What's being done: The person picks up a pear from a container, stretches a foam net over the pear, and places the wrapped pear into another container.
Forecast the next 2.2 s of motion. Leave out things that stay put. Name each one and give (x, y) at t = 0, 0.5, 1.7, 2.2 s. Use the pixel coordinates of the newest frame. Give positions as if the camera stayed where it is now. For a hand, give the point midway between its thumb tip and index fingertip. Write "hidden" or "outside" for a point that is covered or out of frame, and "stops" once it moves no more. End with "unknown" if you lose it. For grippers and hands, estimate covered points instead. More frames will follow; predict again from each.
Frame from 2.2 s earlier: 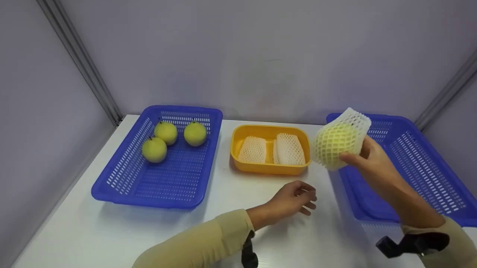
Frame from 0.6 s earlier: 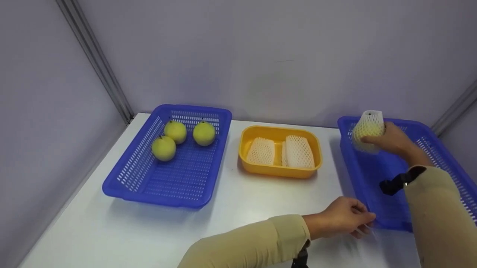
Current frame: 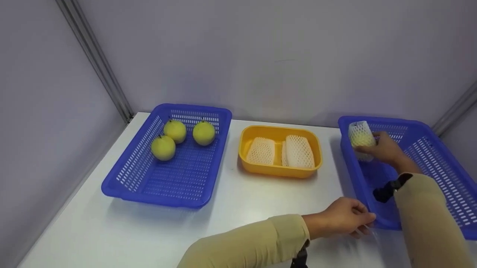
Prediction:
left hand: (373, 218) (372, 217) (343, 201) unknown
right hand: (363, 141) (362, 140) (369, 121) unknown

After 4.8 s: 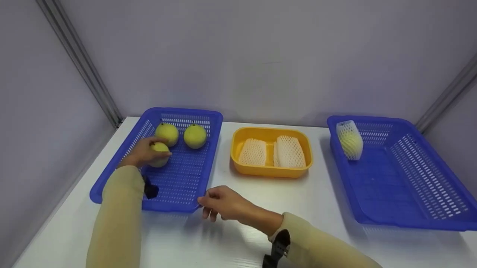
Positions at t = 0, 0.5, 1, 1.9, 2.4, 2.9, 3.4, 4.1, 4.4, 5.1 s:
yellow-green pear: (157, 154) (158, 154) (158, 154) (157, 149) (155, 143) (159, 136) (184, 138) (234, 164) (237, 166) (259, 193)
left hand: (170, 147) (168, 150) (166, 150) (164, 145) (157, 135) (164, 130) (188, 133) (237, 160) (240, 163) (257, 189)
right hand: (201, 204) (201, 204) (201, 203) (202, 203) (218, 186) (237, 169) (249, 154) (250, 147) (248, 157) (265, 187)

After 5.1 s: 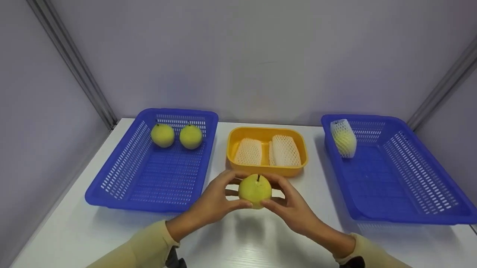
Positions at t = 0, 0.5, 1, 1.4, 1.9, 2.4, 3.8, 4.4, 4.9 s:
yellow-green pear: (255, 191) (266, 210) stops
left hand: (253, 187) (264, 205) (265, 206) (266, 204) (266, 204) (265, 205) (249, 133) (254, 157) (248, 147)
right hand: (261, 185) (271, 205) (273, 204) (276, 198) (291, 173) (294, 167) stops

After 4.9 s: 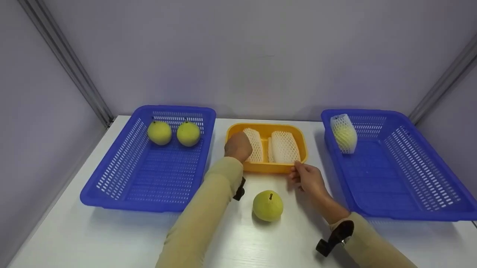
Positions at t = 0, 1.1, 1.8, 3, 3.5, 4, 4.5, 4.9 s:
white foam net sleeve: (253, 146) (251, 126) (263, 137) (263, 178) (269, 173) (268, 177) (268, 198) (270, 200)
left hand: (246, 144) (243, 126) (258, 137) (261, 165) (261, 159) (256, 168) (259, 190) (261, 192)
right hand: (293, 165) (297, 164) (273, 165) (272, 173) (277, 169) (283, 174) (282, 195) (284, 200)

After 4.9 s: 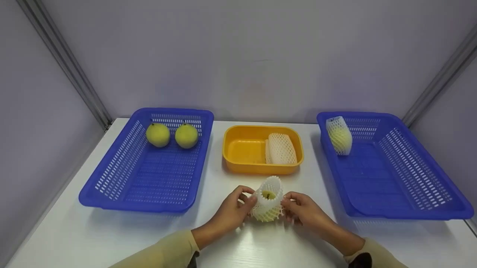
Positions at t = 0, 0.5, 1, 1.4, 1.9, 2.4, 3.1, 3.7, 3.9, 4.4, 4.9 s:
yellow-green pear: (266, 206) (266, 206) (265, 204) (265, 205) (264, 206) (265, 206) (265, 207) (265, 207) (265, 207) (265, 200) (269, 187)
white foam net sleeve: (267, 200) (267, 199) (264, 198) (265, 199) (264, 201) (265, 201) (265, 205) (265, 205) (265, 206) (265, 199) (268, 187)
left hand: (258, 193) (258, 191) (263, 199) (262, 202) (263, 200) (264, 201) (261, 203) (265, 202) (264, 202) (264, 197) (264, 180)
right hand: (280, 200) (279, 194) (269, 198) (270, 202) (269, 199) (269, 202) (268, 203) (269, 202) (268, 203) (269, 197) (275, 183)

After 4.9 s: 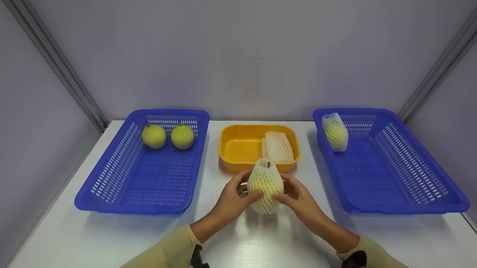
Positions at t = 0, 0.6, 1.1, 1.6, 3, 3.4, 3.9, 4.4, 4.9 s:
right hand: (272, 181) (274, 180) (281, 177) (278, 179) (276, 179) stops

